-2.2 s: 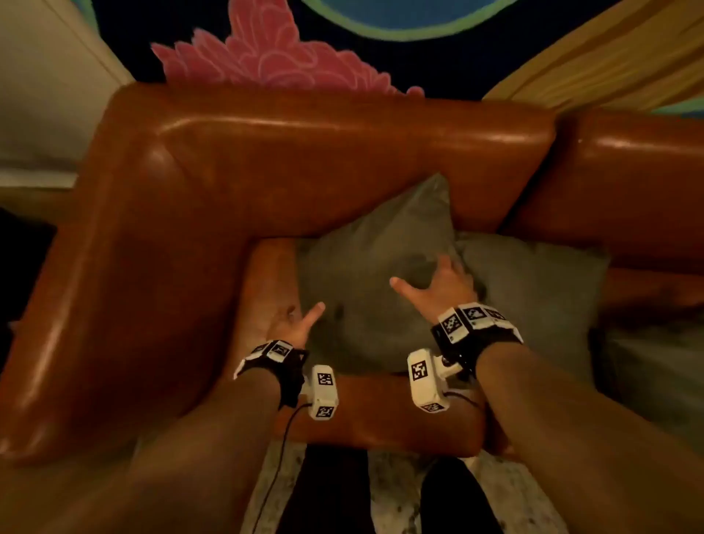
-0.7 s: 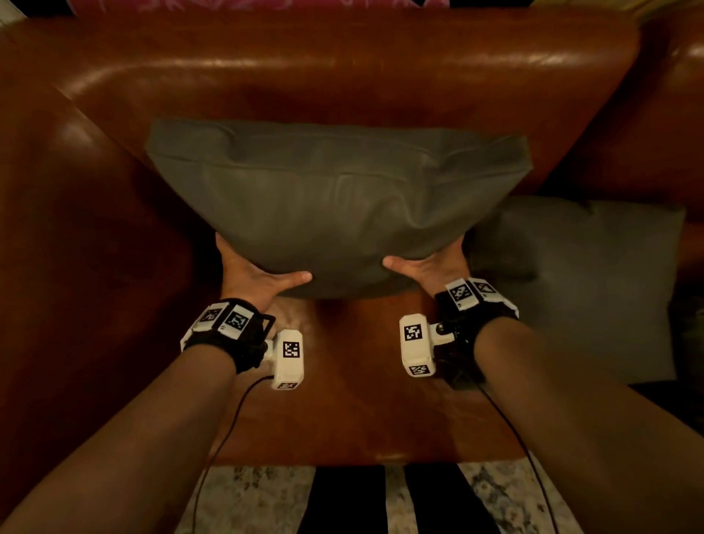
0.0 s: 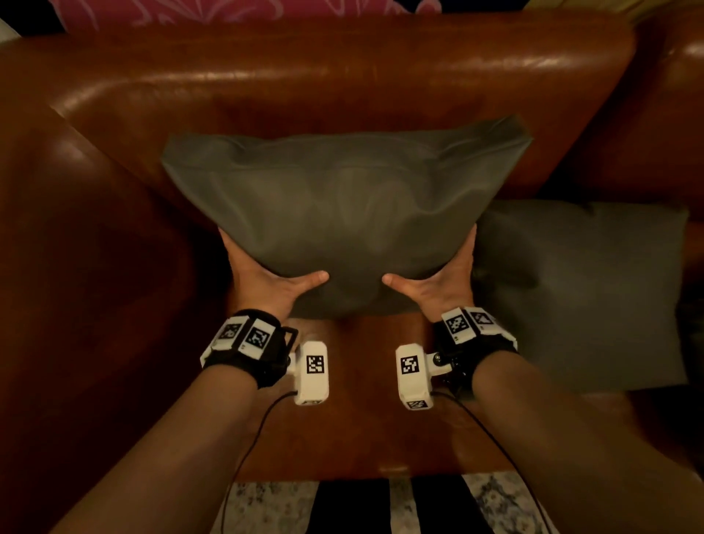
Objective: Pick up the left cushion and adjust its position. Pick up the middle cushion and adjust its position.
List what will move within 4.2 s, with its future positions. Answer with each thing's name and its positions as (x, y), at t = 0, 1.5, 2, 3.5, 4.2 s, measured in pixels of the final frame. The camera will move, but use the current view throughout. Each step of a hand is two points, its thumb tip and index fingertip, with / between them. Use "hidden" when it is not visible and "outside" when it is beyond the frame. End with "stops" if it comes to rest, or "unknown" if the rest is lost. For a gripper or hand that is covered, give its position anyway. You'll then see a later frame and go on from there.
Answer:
gray-green square cushion: (349, 215) (339, 218) (332, 230) stops
gray-green square cushion: (581, 292) (581, 292) (581, 292) (629, 222) (646, 200)
left hand: (326, 275)/(235, 219) (332, 273)/(289, 284) (501, 319)/(507, 320) (610, 264)/(522, 201) (612, 266)/(541, 216)
right hand: (386, 278)/(470, 221) (406, 305)/(451, 260) (606, 331)/(608, 324) (699, 254)/outside outside

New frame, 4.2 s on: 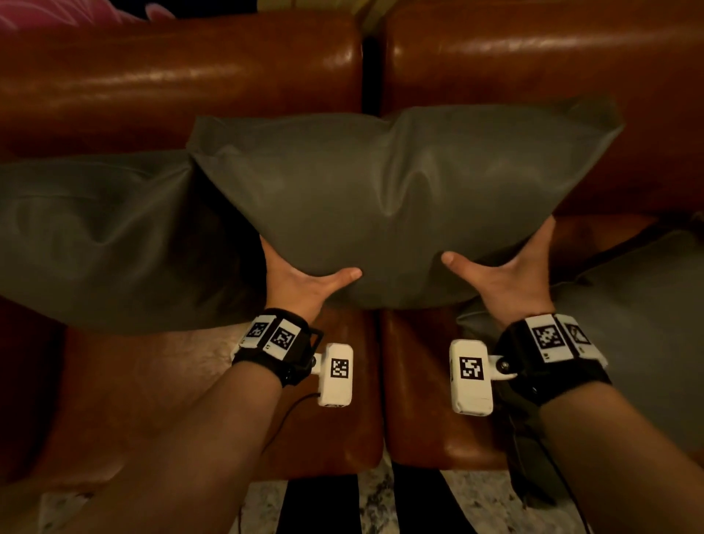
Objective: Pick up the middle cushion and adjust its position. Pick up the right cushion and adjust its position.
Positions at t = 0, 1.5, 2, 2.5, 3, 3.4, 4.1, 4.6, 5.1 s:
gray-green square cushion: (398, 204) (366, 218) stops
gray-green square cushion: (638, 336) (638, 336) (564, 334) (564, 331) (639, 275) (638, 202) (635, 204) (664, 201) (663, 202)
left hand: (353, 273)/(287, 223) (450, 333)/(441, 336) (597, 367)/(517, 357) (624, 348)/(515, 340) outside/(590, 283) (636, 275)/(556, 218) (629, 273)/(557, 228) (681, 262)/(578, 217) (676, 247)/(577, 209)
right hand: (448, 257)/(520, 204) (562, 343)/(563, 337) outside (689, 326)/(690, 273) outside outside outside outside outside

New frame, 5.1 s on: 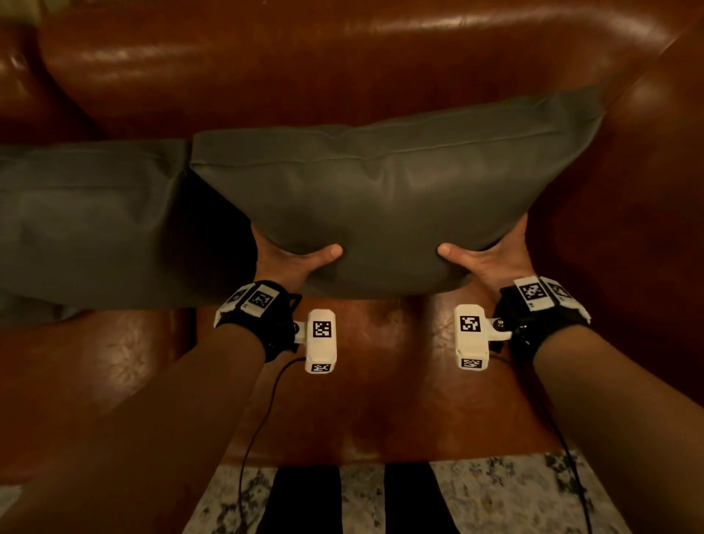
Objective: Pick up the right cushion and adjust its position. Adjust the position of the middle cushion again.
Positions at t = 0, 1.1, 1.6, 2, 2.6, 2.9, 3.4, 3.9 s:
gray-green square cushion: (394, 198) (432, 200) (428, 193) (428, 202) (428, 184) (433, 201) (420, 212) (420, 212)
left hand: (342, 245)/(275, 209) (372, 275)/(340, 242) (388, 242)/(337, 213) (395, 269)/(331, 236) (396, 227)/(328, 208) (392, 259)/(323, 229) (343, 298)/(323, 285) (173, 347)/(164, 336)
right hand: (441, 249)/(499, 199) (485, 255)/(522, 215) (480, 243)/(534, 208) (465, 272)/(512, 250) (461, 237)/(508, 219) (466, 267)/(510, 246) (428, 312)/(443, 303) (266, 322)/(277, 316)

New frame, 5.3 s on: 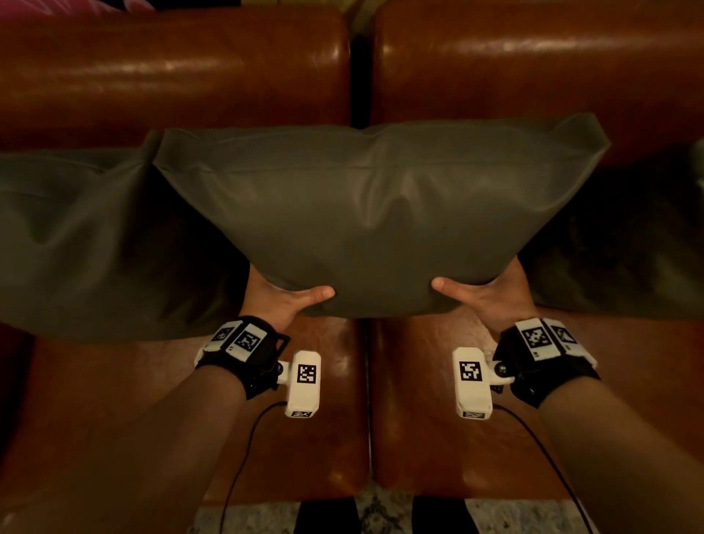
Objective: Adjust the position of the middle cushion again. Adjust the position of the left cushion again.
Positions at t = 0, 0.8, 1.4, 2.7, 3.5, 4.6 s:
gray-green square cushion: (99, 248) (99, 248) (99, 248) (26, 238) (41, 221) (100, 219)
gray-green square cushion: (382, 215) (397, 227) stops
left hand: (328, 294)/(289, 250) (295, 322)/(286, 313) (25, 338)/outside outside outside outside
right hand: (435, 285)/(468, 245) (414, 343)/(424, 334) (158, 315)/(225, 274) outside/(108, 258) outside/(118, 212) (77, 277)/(143, 228)

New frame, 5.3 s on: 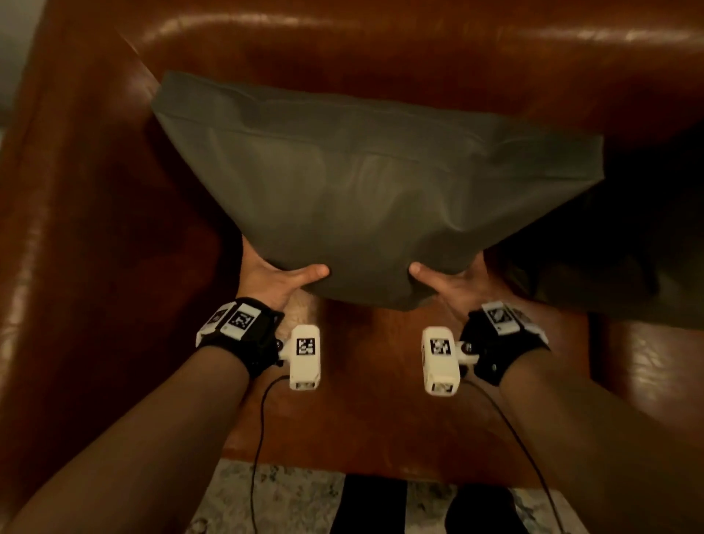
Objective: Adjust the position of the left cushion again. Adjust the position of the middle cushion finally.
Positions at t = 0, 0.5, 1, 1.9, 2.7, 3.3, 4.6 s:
gray-green square cushion: (368, 193) (357, 197) (314, 212) stops
gray-green square cushion: (632, 237) (632, 237) (632, 237) (578, 219) (566, 228) (572, 229) (565, 223)
left hand: (331, 269)/(277, 225) (328, 256)/(287, 260) (502, 311)/(488, 319) (682, 293)/(604, 221) (688, 299)/(608, 246) outside/(619, 255) (668, 278)/(575, 235)
right hand: (411, 270)/(441, 237) (438, 288)/(480, 233) (568, 352)/(565, 339) outside outside outside outside

